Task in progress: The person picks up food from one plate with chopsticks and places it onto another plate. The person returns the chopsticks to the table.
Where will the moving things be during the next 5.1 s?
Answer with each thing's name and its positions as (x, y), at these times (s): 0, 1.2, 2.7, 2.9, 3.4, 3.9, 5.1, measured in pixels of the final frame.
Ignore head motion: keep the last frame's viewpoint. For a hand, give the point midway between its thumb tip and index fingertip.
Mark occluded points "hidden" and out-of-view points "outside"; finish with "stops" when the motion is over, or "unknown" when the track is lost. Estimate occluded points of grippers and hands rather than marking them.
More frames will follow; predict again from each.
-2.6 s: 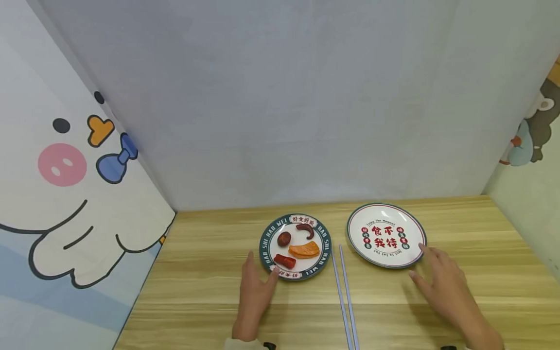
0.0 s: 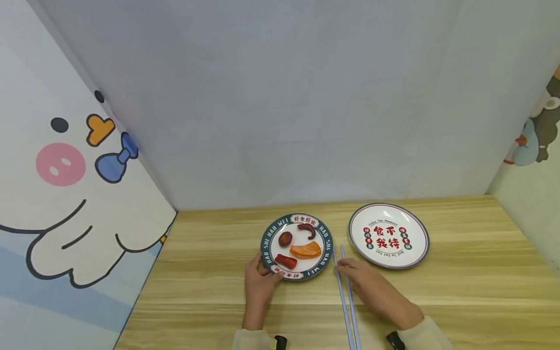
pair of light blue chopsticks: (347, 300) (344, 301) (325, 300) (323, 292) (331, 258) (345, 255) (370, 275)

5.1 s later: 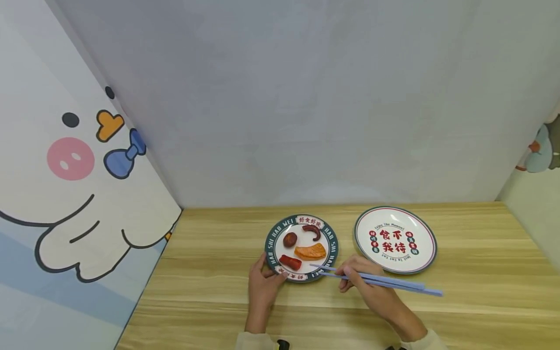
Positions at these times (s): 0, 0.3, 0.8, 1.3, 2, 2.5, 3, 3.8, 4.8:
pair of light blue chopsticks: (376, 279) (379, 276) (374, 274) (370, 275) (360, 272) (353, 271) (345, 269) (337, 266) (337, 266)
right hand: (333, 266) (334, 266) (337, 260) (333, 263) (328, 258) (322, 256) (318, 254) (313, 254) (312, 254)

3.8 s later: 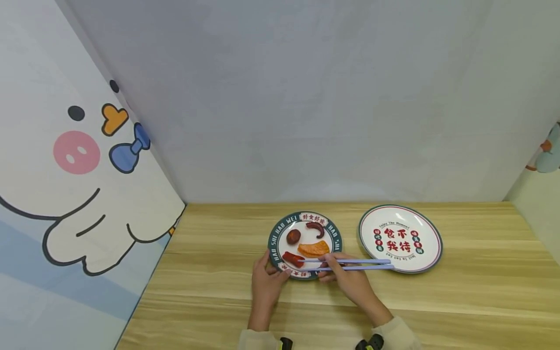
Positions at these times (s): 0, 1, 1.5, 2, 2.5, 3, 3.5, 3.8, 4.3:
pair of light blue chopsticks: (340, 264) (340, 264) (347, 264) (356, 265) (367, 264) (376, 262) (383, 261) (391, 260) (399, 260)
red sausage-like food piece: (293, 260) (296, 258) (297, 256) (301, 255) (308, 251) (316, 247) (322, 244) (328, 240) (337, 240)
right hand: (317, 252) (315, 252) (321, 251) (327, 250) (337, 248) (343, 247) (351, 242) (358, 242) (366, 240)

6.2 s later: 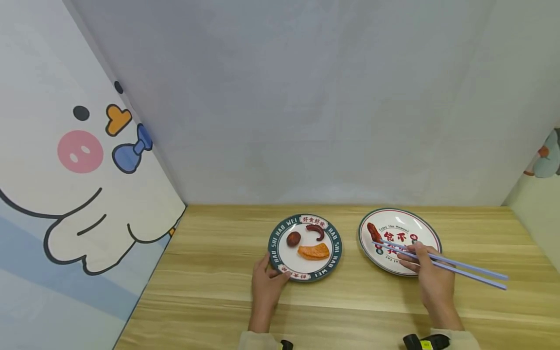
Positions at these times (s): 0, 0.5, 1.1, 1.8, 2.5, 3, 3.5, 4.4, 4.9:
pair of light blue chopsticks: (439, 262) (447, 261) (453, 259) (458, 259) (461, 257) (459, 255) (458, 254) (453, 252) (452, 252)
red sausage-like food piece: (374, 233) (383, 231) (388, 229) (395, 229) stops
right hand: (401, 238) (408, 236) (414, 234) (418, 233) (422, 231) (421, 231) (420, 231) (416, 230) (415, 231)

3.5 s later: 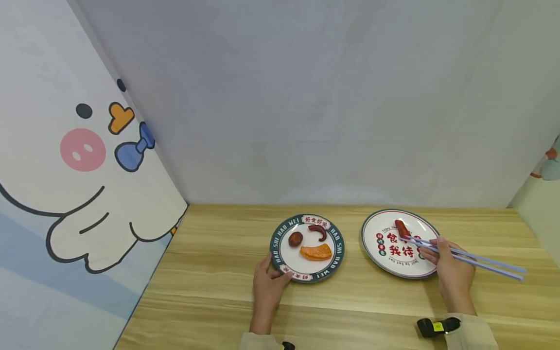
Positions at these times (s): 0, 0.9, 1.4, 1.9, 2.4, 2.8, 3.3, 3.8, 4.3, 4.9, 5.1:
pair of light blue chopsticks: (462, 257) (457, 254) (456, 254) (453, 253) (459, 253) (450, 251) (440, 252) (432, 252) (421, 254) (407, 255) (402, 256)
right hand: (423, 233) (419, 231) (418, 233) (417, 233) (419, 230) (408, 229) (400, 230) (392, 231) (381, 234) (371, 236) (368, 238)

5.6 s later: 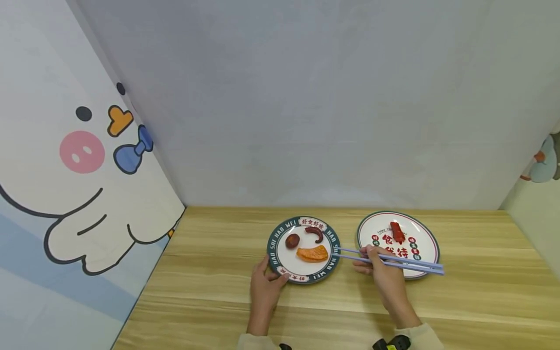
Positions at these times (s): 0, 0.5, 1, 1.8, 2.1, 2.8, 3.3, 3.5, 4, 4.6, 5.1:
pair of light blue chopsticks: (386, 260) (380, 261) (373, 263) (364, 266) (362, 266) (361, 268) (357, 269) (357, 269) (358, 270) (363, 269) (366, 269)
right hand: (356, 243) (352, 244) (347, 247) (341, 248) (338, 248) (337, 250) (333, 251) (334, 250) (335, 250) (339, 249) (342, 249)

